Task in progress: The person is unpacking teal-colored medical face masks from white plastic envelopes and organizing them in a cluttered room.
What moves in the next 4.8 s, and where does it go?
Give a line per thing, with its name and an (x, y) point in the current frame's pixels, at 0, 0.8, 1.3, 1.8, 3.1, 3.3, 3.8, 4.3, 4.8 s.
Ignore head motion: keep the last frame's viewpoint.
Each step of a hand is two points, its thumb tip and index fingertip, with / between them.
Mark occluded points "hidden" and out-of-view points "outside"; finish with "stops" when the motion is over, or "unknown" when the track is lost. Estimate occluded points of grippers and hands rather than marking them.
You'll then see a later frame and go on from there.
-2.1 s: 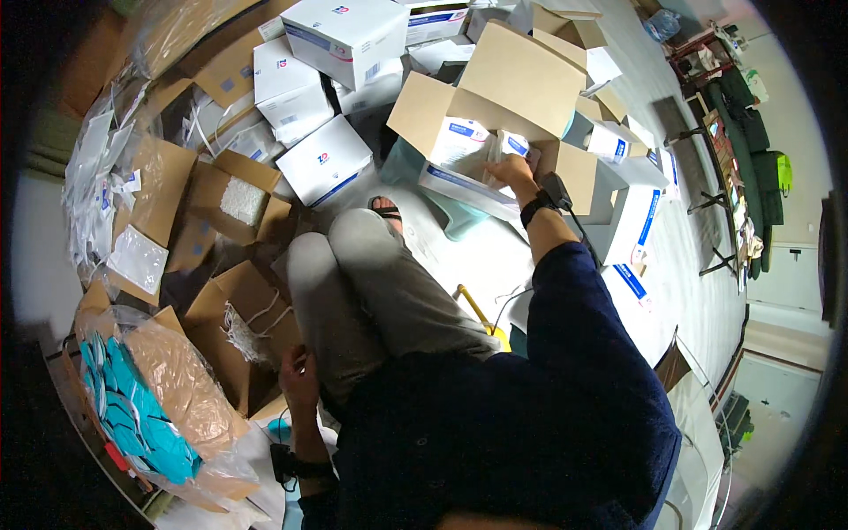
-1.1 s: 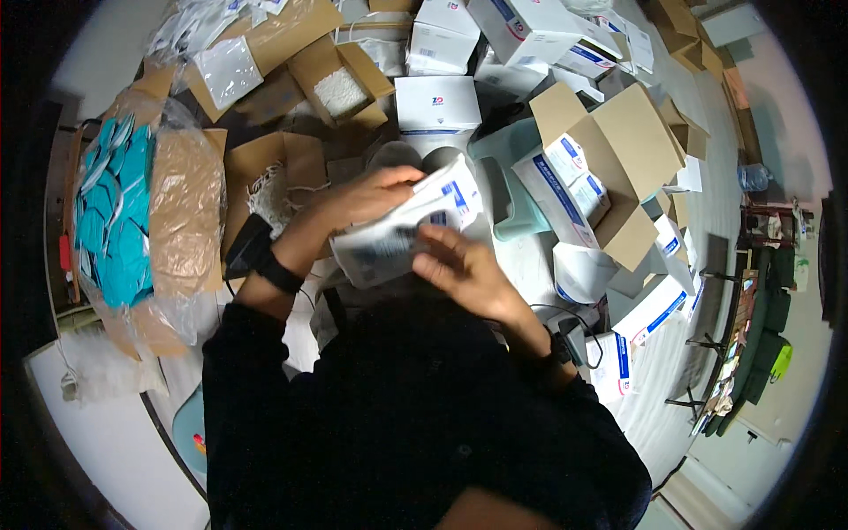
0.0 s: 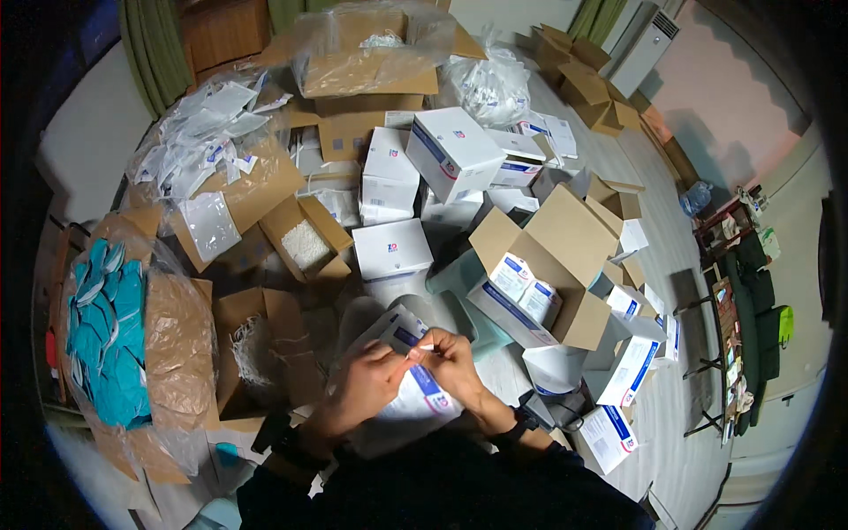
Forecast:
white plastic mask envelope: (398, 329) (398, 329) (398, 329) (398, 329) (398, 329) (398, 329) (398, 329) (398, 329) (419, 334)
teal face mask: hidden (422, 368) (421, 364) (427, 398) (394, 324) (392, 322) (359, 392) (289, 308) (369, 361)
teal face mask: hidden hidden hidden hidden (397, 382) (402, 377) (392, 390) (291, 311) (372, 359)
left hand: (409, 365)/(402, 364) (389, 340)/(378, 337) (403, 346)/(393, 340) (420, 358)/(408, 360) (364, 313)/(361, 307) (360, 316)/(358, 306) (393, 370)/(393, 359) (302, 259)/(308, 267) (401, 326)/(394, 322)
right hand: (411, 351)/(415, 356) (433, 341)/(442, 341) (426, 338)/(434, 337) (419, 345)/(430, 356) (443, 357)/(450, 332) (421, 390)/(427, 344) (424, 382)/(420, 343) (449, 367)/(434, 356) (421, 381)/(426, 374)

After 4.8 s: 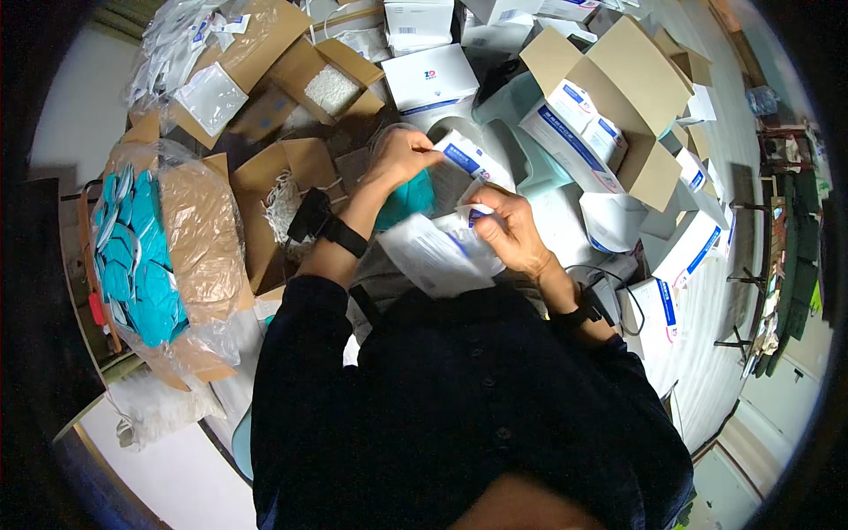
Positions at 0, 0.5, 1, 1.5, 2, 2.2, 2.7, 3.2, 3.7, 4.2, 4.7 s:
bunch of white plastic mask envelopes: (444, 252) (470, 229) (477, 242) (510, 229) (495, 248) (490, 250) (570, 186) (514, 144) (406, 138) (169, 34) hidden
white plastic mask envelope: (461, 166) (477, 200) (476, 224) (467, 228) (465, 253) (457, 257) (528, 130) (464, 101) (387, 125) (151, 26) hidden
teal face mask: (404, 201) (386, 209) (404, 222) (378, 315) (347, 278) (378, 284) (294, 214) (427, 246) stops
teal face mask: (408, 199) (388, 213) (404, 227) (375, 318) (351, 278) (383, 284) (300, 214) (441, 258) stops
teal face mask: hidden hidden hidden (452, 215) (433, 237) (448, 221) (295, 205) (438, 255) stops
left hand: (441, 158)/(431, 154) (451, 164)/(450, 157) (461, 185)/(457, 185) (379, 258)/(380, 257) (395, 223)/(394, 195) (432, 239)/(433, 222) (278, 176)/(292, 167) (475, 236)/(423, 131) (377, 144)/(371, 134) (152, 46)/(158, 56) (319, 72)/(325, 76)
right hand: (464, 222)/(469, 214) (480, 180)/(483, 145) (471, 181)/(477, 181) (502, 165)/(504, 176) (483, 180)/(487, 182) (478, 182)/(483, 184) (595, 167)/(588, 161) (516, 149)/(513, 115) (459, 117)/(452, 120) (490, 161)/(487, 160) (491, 156)/(490, 160)

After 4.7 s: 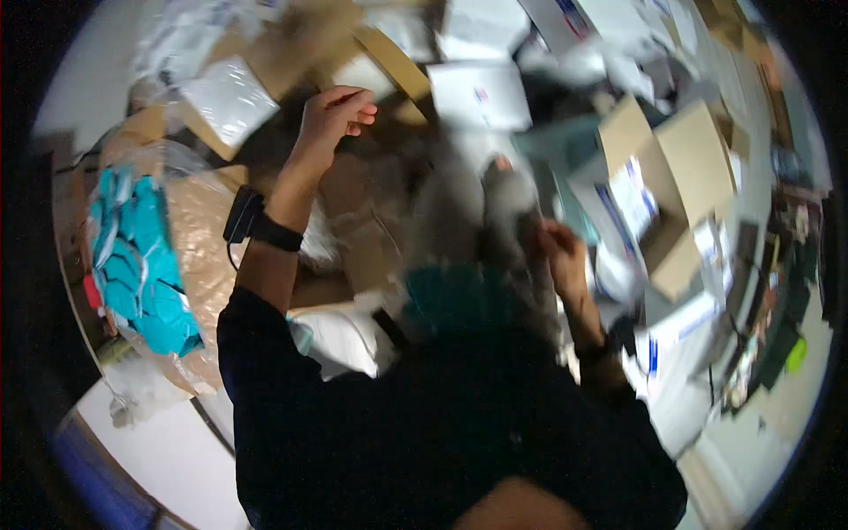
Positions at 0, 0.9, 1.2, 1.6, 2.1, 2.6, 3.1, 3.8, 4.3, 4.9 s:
teal face mask: (460, 294) (482, 247) (544, 235) (562, 229) (583, 233) (534, 257) (533, 252) (539, 250) (503, 244) (604, 280)
left hand: (369, 98)/(373, 100) (470, 283)/(466, 276) (513, 282)/(506, 260) (538, 285)/(533, 273) (514, 324)/(527, 310) (515, 285)/(520, 312) (534, 273)/(519, 297) (478, 296)/(465, 318) (470, 323)/(503, 312) (435, 267)/(441, 273)
right hand: (541, 232)/(537, 232) (541, 295)/(535, 294) (597, 282)/(591, 276) (613, 266)/(605, 268) (621, 254)/(613, 255) (564, 288)/(570, 253) (547, 261)/(556, 267) (614, 222)/(615, 227) (560, 330)/(558, 328) (634, 308)/(625, 293)

